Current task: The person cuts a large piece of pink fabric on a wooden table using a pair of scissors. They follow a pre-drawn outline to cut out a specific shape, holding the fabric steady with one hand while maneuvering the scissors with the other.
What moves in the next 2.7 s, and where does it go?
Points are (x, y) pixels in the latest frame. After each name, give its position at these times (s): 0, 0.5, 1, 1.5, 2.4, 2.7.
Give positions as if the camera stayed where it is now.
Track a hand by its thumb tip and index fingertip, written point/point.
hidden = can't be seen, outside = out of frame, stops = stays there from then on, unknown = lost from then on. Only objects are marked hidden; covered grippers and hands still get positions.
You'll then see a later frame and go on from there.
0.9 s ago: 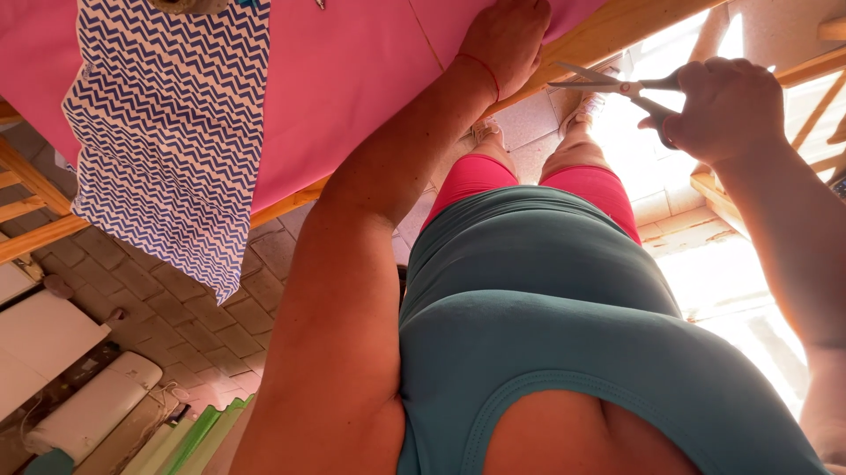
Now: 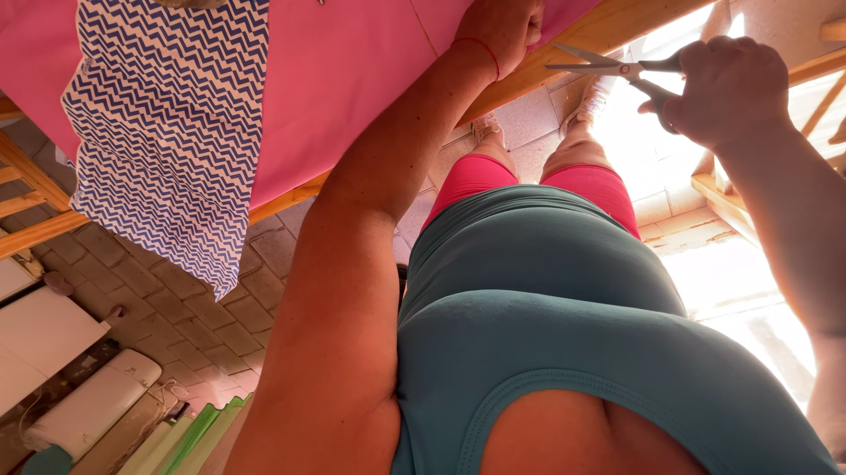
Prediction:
black-handled scissors: (631, 70) (618, 86) (636, 74) (604, 87) stops
left hand: (505, 51)/(515, 26) (536, 40)/(533, 28) (530, 43)/(530, 43) (503, 36)/(520, 23) (497, 70)/(516, 5) (499, 69)/(518, 4)
right hand: (630, 108)/(683, 113) (629, 120)/(656, 94) (639, 110)/(673, 95) (613, 116)/(634, 92) (609, 113)/(621, 83) (612, 117)/(631, 84)

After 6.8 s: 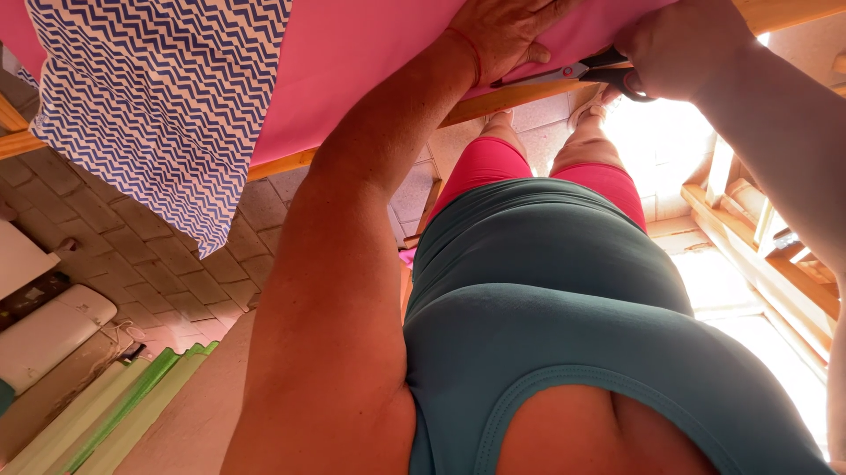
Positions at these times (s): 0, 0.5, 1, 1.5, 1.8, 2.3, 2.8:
black-handled scissors: (576, 70) (561, 75) (591, 118) outside outside outside outside
cut piece of pink fabric: (590, 21) (590, 21) (590, 21) outside outside outside outside
right hand: (642, 81)/(650, 68) (619, 92)/(626, 65) (634, 125)/(645, 108) outside outside outside outside

